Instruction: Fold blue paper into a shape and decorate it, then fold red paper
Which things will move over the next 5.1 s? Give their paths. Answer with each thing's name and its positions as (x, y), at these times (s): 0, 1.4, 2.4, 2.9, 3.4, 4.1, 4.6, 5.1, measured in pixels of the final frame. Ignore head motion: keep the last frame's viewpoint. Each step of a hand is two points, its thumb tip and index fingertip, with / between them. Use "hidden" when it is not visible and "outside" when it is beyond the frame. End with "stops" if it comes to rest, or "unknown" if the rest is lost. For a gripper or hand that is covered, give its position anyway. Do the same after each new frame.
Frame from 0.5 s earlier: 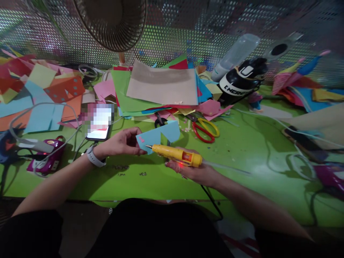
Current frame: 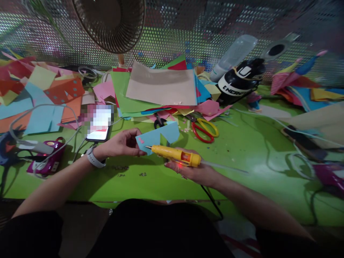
light blue paper glasses cutout: (157, 135) (156, 136) (152, 122) (151, 126) (156, 131) (183, 129) stops
yellow hot glue gun: (177, 155) (176, 156) (221, 132) stops
metal tweezers: (168, 156) (168, 156) (168, 156) (175, 159) (190, 142) (223, 133) (223, 132) (221, 132)
left hand: (144, 156)/(140, 144) (143, 156)/(140, 144) (139, 140)/(134, 131) (139, 144)/(134, 134) (144, 150)/(140, 139) (169, 151)/(164, 137) (172, 151)/(164, 138) (171, 152)/(164, 140)
right hand: (164, 165)/(171, 163) (164, 166)/(173, 166) (185, 146)/(169, 145) (175, 153)/(174, 153) (182, 144)/(180, 143) (197, 130)/(191, 132) stops

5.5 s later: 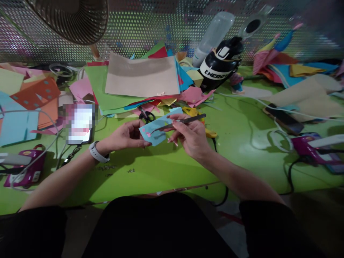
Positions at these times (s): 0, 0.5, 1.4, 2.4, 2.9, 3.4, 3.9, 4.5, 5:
light blue paper glasses cutout: (161, 124) (160, 120) (161, 122) (162, 120) (161, 118) (160, 117) (161, 118) (158, 129) (160, 135)
metal tweezers: (178, 123) (185, 122) (186, 125) (188, 127) (191, 127) (191, 128) (197, 126) (229, 111) (184, 123)
left hand: (151, 147)/(145, 135) (150, 144)/(143, 131) (150, 146)/(144, 133) (151, 145)/(144, 132) (150, 143)/(143, 132) (150, 144)/(143, 132) (150, 139)/(142, 132) (145, 141)/(135, 135) (140, 129)/(138, 137)
right hand: (172, 121)/(168, 118) (177, 120)/(174, 118) (176, 124)/(174, 123) (177, 125)/(177, 124) (176, 127)/(176, 124) (174, 129)/(175, 125) (181, 125)/(181, 123) (208, 107)/(202, 98) (169, 128)/(167, 122)

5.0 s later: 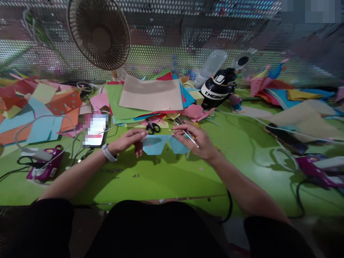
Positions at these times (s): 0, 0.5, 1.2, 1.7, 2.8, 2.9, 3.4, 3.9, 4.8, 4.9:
light blue paper glasses cutout: (166, 143) (165, 144) (147, 142) (145, 136) (146, 141) (146, 141) (147, 141) (146, 142) (145, 139) (145, 137)
yellow hot glue gun: (197, 125) (197, 125) (197, 125) (197, 125) (180, 140) (174, 142) (173, 145) (173, 145) (191, 136) (198, 133)
metal tweezers: (187, 133) (186, 137) (210, 121) (176, 159) stops
left hand: (149, 135)/(146, 143) (146, 127)/(148, 129) (144, 138)/(143, 141) (144, 134)/(143, 135) (145, 139)/(145, 139) (145, 139)/(146, 139) (145, 140)/(146, 139) (146, 140)/(146, 140) (144, 136)/(144, 137) (145, 135)/(143, 136)
right hand: (174, 136)/(172, 132) (172, 139)/(170, 133) (203, 115)/(188, 117) (190, 152)/(175, 146) (170, 151)/(175, 150) (166, 155)/(173, 153) (165, 157)/(175, 155) (165, 157)/(176, 156) (189, 143)/(192, 139) (198, 139)/(198, 135)

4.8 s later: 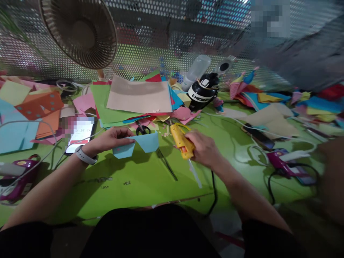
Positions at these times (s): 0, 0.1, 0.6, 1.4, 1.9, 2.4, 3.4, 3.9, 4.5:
light blue paper glasses cutout: (136, 144) (136, 143) (135, 139) (131, 132) (132, 136) (132, 137) (137, 137) stops
yellow hot glue gun: (182, 140) (188, 137) stops
metal tweezers: (168, 165) (168, 165) (168, 165) (183, 141) (188, 127) (181, 121) (166, 140) (155, 150) (163, 134)
left hand: (135, 141)/(135, 142) (135, 140)/(134, 141) (133, 138)/(133, 137) (131, 132)/(128, 131) (132, 135)/(130, 134) (131, 136)/(130, 136) (134, 138)/(137, 139) (135, 141)/(139, 142) (135, 138)/(139, 139)
right hand: (180, 146)/(182, 142) (187, 142)/(187, 138) (168, 169)/(173, 163) (185, 135)/(178, 135) (179, 128)/(174, 128) (174, 124)/(171, 123) (161, 145)/(153, 140) (153, 153)/(144, 144) (159, 135)/(157, 134)

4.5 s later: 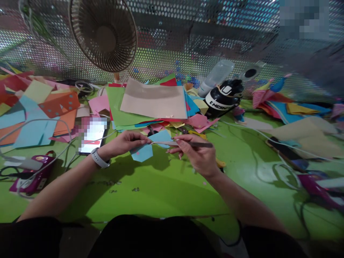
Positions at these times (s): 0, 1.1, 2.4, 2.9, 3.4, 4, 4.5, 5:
light blue paper glasses cutout: (151, 144) (154, 146) (154, 147) (154, 147) (154, 147) (160, 158) (159, 161) (157, 162)
metal tweezers: (183, 144) (186, 143) (191, 139) (193, 140) (191, 140) (180, 146) (179, 147) (178, 148)
left hand: (148, 143)/(151, 144) (148, 149)/(153, 144) (147, 151)/(155, 143) (148, 150)/(154, 143) (148, 151)/(154, 144) (152, 160)/(156, 156) (156, 157)/(155, 158) (156, 158)/(156, 157)
right hand: (176, 143)/(173, 141) (180, 141)/(178, 136) (186, 135)/(183, 133) (187, 137)/(186, 133) (187, 136)/(185, 134) (170, 152)/(166, 150) stops

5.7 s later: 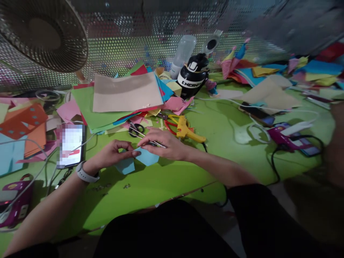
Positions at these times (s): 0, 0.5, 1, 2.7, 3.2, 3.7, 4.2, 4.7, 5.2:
light blue paper glasses cutout: (137, 158) (139, 134) (125, 142) (116, 134) (121, 135) (134, 138) (136, 140) (138, 142) (131, 139)
yellow hot glue gun: (186, 130) (186, 130) (186, 130) (199, 123) (166, 122) (154, 127) (153, 130) (152, 131) (170, 124)
metal tweezers: (149, 139) (167, 120) (156, 128) (158, 160) stops
left hand: (138, 154)/(134, 159) (95, 117)/(102, 134) (140, 146)/(139, 140) (127, 138)/(129, 131) (129, 139)/(132, 136) (141, 145)/(144, 145) (142, 146)/(144, 145) (144, 147)/(147, 147) (137, 144)/(139, 142)
right hand: (143, 148)/(138, 149) (153, 125)/(151, 124) (144, 133)/(141, 131) (190, 134)/(189, 129) (149, 134)/(154, 128) (142, 138)/(147, 134) (143, 140)/(148, 135) (143, 141)/(149, 136) (158, 135)/(165, 130)

